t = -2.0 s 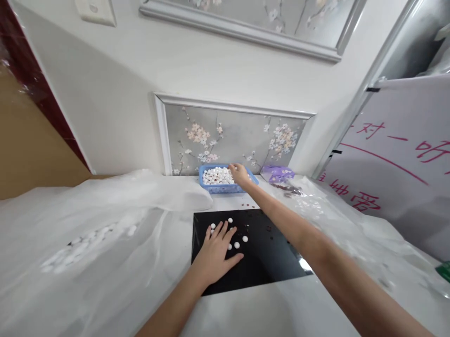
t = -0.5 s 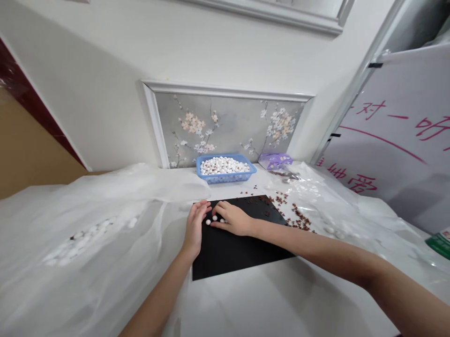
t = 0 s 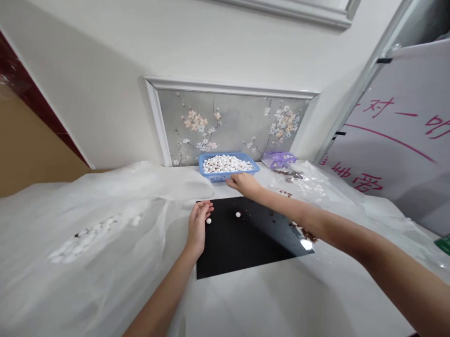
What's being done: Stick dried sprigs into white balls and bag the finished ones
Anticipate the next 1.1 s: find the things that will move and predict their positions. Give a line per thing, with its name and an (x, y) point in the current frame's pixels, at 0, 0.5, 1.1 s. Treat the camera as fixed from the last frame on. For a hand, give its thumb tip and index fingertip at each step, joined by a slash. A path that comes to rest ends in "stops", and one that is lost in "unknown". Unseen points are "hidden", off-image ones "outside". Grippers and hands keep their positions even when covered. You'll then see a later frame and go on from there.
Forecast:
right hand: (225, 180)/(231, 184) (230, 152)/(233, 150) (234, 221)/(235, 219)

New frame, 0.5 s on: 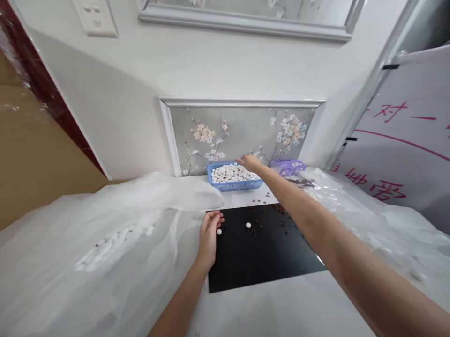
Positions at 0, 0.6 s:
right hand: (238, 161)/(241, 158) (245, 231)/(246, 229)

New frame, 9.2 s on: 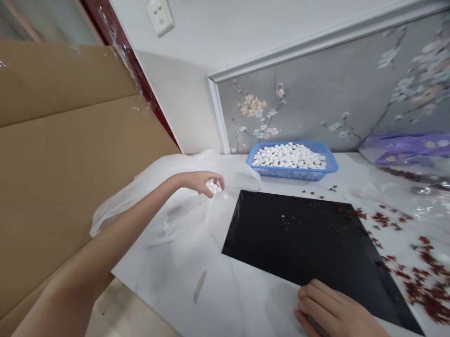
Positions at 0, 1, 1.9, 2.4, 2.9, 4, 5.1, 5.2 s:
white ball: hidden hidden (227, 198) (231, 193) (307, 234) (321, 237) (323, 240) (322, 241)
handful of white balls: (213, 186) (274, 187) (270, 191) stops
dried brown sprig: hidden hidden hidden hidden (373, 222) (329, 241) (326, 244) (326, 245)
left hand: (211, 195)/(223, 191) (270, 195)/(280, 186) (225, 221)/(232, 208) (230, 194)/(230, 193) (304, 231)/(299, 231) (324, 240)/(324, 232) (326, 247)/(325, 241) (327, 249)/(326, 243)

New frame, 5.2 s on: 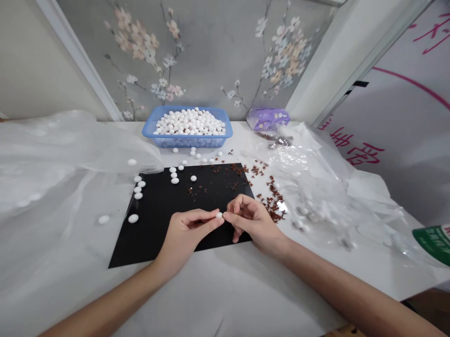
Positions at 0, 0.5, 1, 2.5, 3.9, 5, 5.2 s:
white ball: (219, 215) (222, 221) (205, 201) stops
white ball: (103, 220) (103, 220) (103, 220) (197, 235) (202, 239) (168, 210) (168, 210)
white ball: (133, 218) (133, 218) (133, 218) (133, 218) (133, 218) (151, 243) (197, 252)
dried brown sprig: (223, 215) (225, 221) (196, 204) hidden hidden hidden hidden
dried brown sprig: hidden hidden (270, 187) (221, 223) (208, 238) hidden hidden
dried brown sprig: hidden hidden hidden hidden hidden (242, 193) (226, 219)
left hand: (222, 221)/(222, 215) (225, 224)/(226, 224) (186, 218)/(191, 197) (201, 234)/(199, 229) (204, 243)/(205, 240) (166, 244)/(156, 242) (206, 253)/(206, 249)
right hand: (226, 217)/(238, 215) (222, 221)/(232, 216) (273, 189)/(271, 189) (221, 222)/(225, 227) (207, 237)/(216, 237) (246, 195)/(246, 199) (232, 222)/(228, 222)

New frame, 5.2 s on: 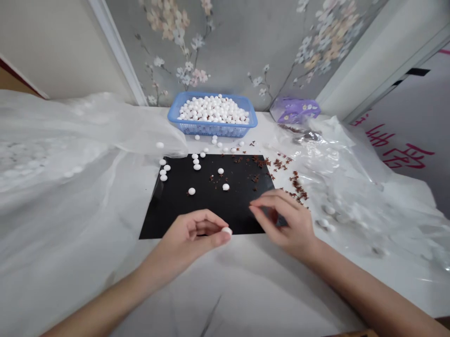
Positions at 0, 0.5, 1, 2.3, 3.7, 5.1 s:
white ball: (226, 231) (235, 230) (233, 230) (204, 200) stops
white ball: (164, 178) (164, 178) (164, 178) (164, 178) (236, 226) (225, 215)
dried brown sprig: (250, 205) (238, 224) (234, 225) hidden hidden hidden
dried brown sprig: hidden hidden hidden (286, 191) (241, 220) hidden
left hand: (231, 234)/(228, 231) (236, 230)/(239, 225) (233, 227)/(238, 228) (204, 202)/(205, 189) (235, 227)/(234, 228) (222, 218)/(222, 217)
right hand: (256, 209)/(252, 208) (248, 227)/(240, 227) (241, 236)/(235, 227) (297, 193)/(288, 196) (249, 223)/(243, 225) (285, 184)/(284, 185)

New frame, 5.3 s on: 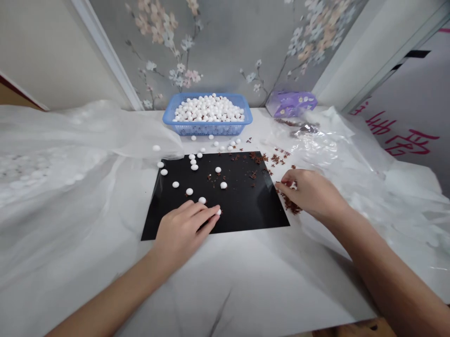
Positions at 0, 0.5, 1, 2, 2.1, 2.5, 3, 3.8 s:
white ball: (176, 184) (175, 185) (204, 199) (228, 224) (229, 224) (230, 228) (228, 227) (174, 183)
dried brown sprig: hidden (276, 180) (260, 181) (235, 225) (234, 226) (235, 228) (233, 228) hidden
left hand: (214, 218)/(219, 211) (174, 187)/(177, 180) (204, 203)/(203, 194) (228, 228)/(226, 226) (229, 229)/(226, 226) (229, 234)/(228, 231) (229, 232)/(229, 229) (173, 183)/(173, 179)
right hand: (281, 184)/(284, 188) (280, 180)/(280, 183) (266, 183)/(261, 182) (239, 229)/(238, 230) (238, 230)/(238, 231) (237, 236)/(241, 232) (232, 230)/(242, 236) (282, 189)/(277, 194)

